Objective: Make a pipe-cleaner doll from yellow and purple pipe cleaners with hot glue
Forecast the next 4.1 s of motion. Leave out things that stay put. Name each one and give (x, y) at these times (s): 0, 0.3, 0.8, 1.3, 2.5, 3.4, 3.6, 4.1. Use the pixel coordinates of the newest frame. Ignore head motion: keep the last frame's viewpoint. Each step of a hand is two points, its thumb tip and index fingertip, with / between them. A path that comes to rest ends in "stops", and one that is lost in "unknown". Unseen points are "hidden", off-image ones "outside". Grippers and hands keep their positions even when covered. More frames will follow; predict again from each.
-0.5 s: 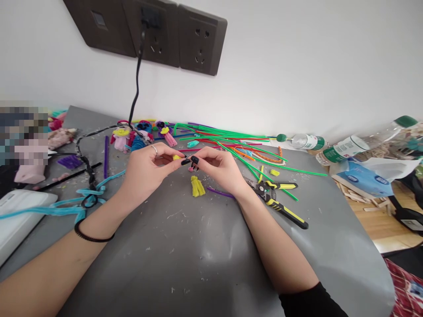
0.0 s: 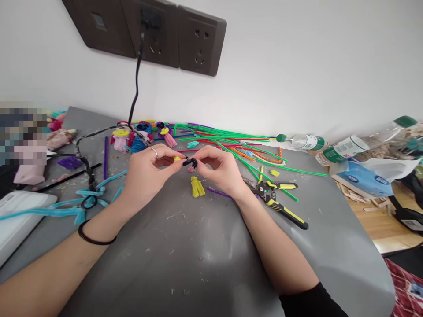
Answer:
right hand: (192, 162)/(191, 164) (193, 158)/(193, 159) (214, 139)/(211, 158) (190, 161)/(190, 164) (194, 163)/(183, 166) (195, 161)/(191, 162) (195, 159)/(188, 160) (197, 159)/(187, 159)

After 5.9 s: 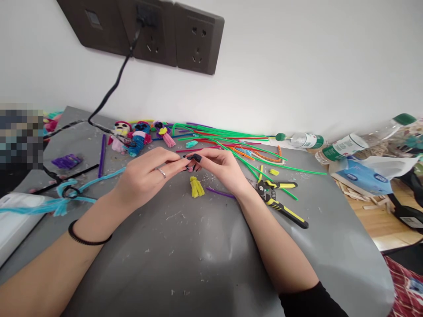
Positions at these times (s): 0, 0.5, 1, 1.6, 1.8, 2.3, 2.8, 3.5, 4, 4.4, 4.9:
left hand: (183, 165)/(194, 166) (180, 168)/(188, 173) (183, 170)/(188, 173) (182, 166)/(192, 168) (182, 165)/(193, 165) (183, 167)/(200, 159) (181, 165)/(199, 157) (181, 167)/(198, 160) (186, 168)/(199, 155) stops
right hand: (192, 157)/(188, 164) (191, 168)/(188, 173) (190, 168)/(192, 171) (192, 163)/(192, 168) (194, 158)/(193, 165) (197, 148)/(200, 158) (200, 144)/(199, 151) (197, 155)/(199, 161) (199, 154)/(201, 158) (198, 151)/(197, 154) (200, 153)/(204, 158)

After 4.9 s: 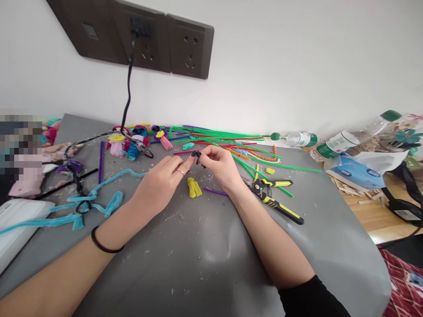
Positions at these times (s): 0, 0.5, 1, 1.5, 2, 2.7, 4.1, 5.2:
yellow pipe-cleaner doll body: (194, 188) (194, 188) (194, 188) (194, 188) (194, 188) (194, 188) (183, 161) (178, 170)
small yellow pipe-cleaner piece: hidden (181, 167) (177, 164) (185, 168) (169, 158) (187, 180) stops
left hand: (181, 169)/(195, 157) (183, 165)/(193, 152) (184, 162)/(181, 164) (182, 162)/(178, 165) (181, 159)/(175, 158) (181, 165)/(173, 173) (181, 156)/(175, 170) (186, 163)/(177, 172)
right hand: (196, 155)/(200, 159) (201, 150)/(202, 153) (202, 144)/(208, 159) (199, 147)/(198, 156) (193, 154)/(193, 164) (215, 167)/(218, 174) (186, 159)/(186, 151) (178, 175)/(183, 172)

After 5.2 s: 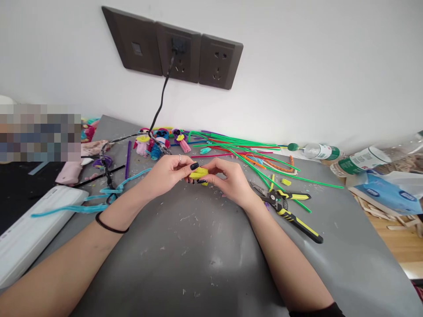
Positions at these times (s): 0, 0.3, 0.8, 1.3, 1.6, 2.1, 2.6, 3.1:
left hand: (206, 167)/(196, 175) (204, 171)/(197, 175) (204, 164)/(200, 167) (205, 163)/(201, 161) (205, 162)/(200, 160) (197, 166)/(202, 157) (198, 166)/(201, 166) (199, 168)/(206, 163)
right hand: (198, 178)/(201, 175) (201, 176)/(200, 174) (203, 168)/(203, 167) (205, 165)/(207, 164) (208, 163)/(204, 166) (203, 168)/(201, 165) (201, 164)/(205, 171) (207, 171)/(205, 170)

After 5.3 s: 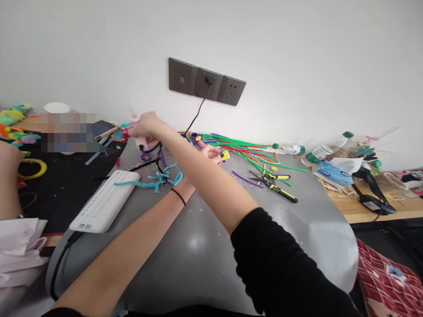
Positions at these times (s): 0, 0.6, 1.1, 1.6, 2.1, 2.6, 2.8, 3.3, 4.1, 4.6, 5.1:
yellow pipe-cleaner doll body: (225, 155) (184, 202) (184, 205) (186, 208) (187, 209) (188, 209) (189, 209) (190, 209) (191, 209) (190, 209) (181, 209)
pink hot glue gun: hidden (224, 159) (213, 184) (213, 185) (214, 185) (214, 185) (215, 184) (217, 182) (218, 180) (218, 179) (148, 121)
left hand: (225, 158)/(220, 155) (182, 204)/(184, 200) (184, 206)/(178, 207) (189, 211)/(180, 208) (191, 212)/(181, 210) (191, 211)/(181, 208) (191, 211)/(182, 208) (191, 210)/(182, 208) (190, 209)/(182, 209) (189, 210)/(183, 208) (178, 211)/(169, 210)

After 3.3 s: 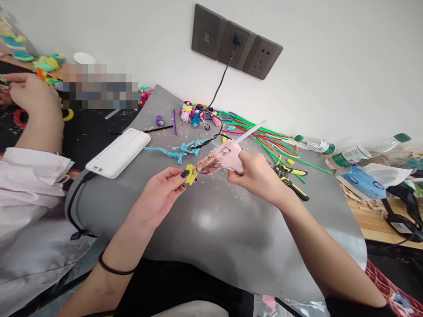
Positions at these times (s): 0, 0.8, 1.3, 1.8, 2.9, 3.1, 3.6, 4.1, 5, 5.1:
yellow pipe-cleaner doll body: (191, 174) (192, 175) (191, 175) (182, 173) (190, 172) (195, 173) (217, 182) stops
small yellow pipe-cleaner piece: (224, 139) (224, 139) (224, 139) (224, 139) (224, 143) (224, 143) (227, 177) (226, 180) stops
pink hot glue gun: (224, 157) (226, 155) (226, 155) (163, 77) (153, 110) stops
left hand: (191, 174)/(184, 173) (190, 174)/(183, 173) (189, 174)/(185, 173) (179, 173)/(171, 172) (188, 173)/(181, 169) (196, 173)/(187, 165) (216, 184)/(210, 171) (220, 185)/(212, 174) (217, 185)/(213, 175) (216, 184)/(213, 175)
right hand: (234, 173)/(243, 168) (236, 170)/(245, 166) (236, 168)/(239, 166) (179, 92)/(162, 77) (226, 134)/(221, 133) (225, 139)/(219, 135) (227, 179)/(224, 178) (230, 182)/(224, 181) (233, 190)/(226, 185) (233, 191)/(225, 186)

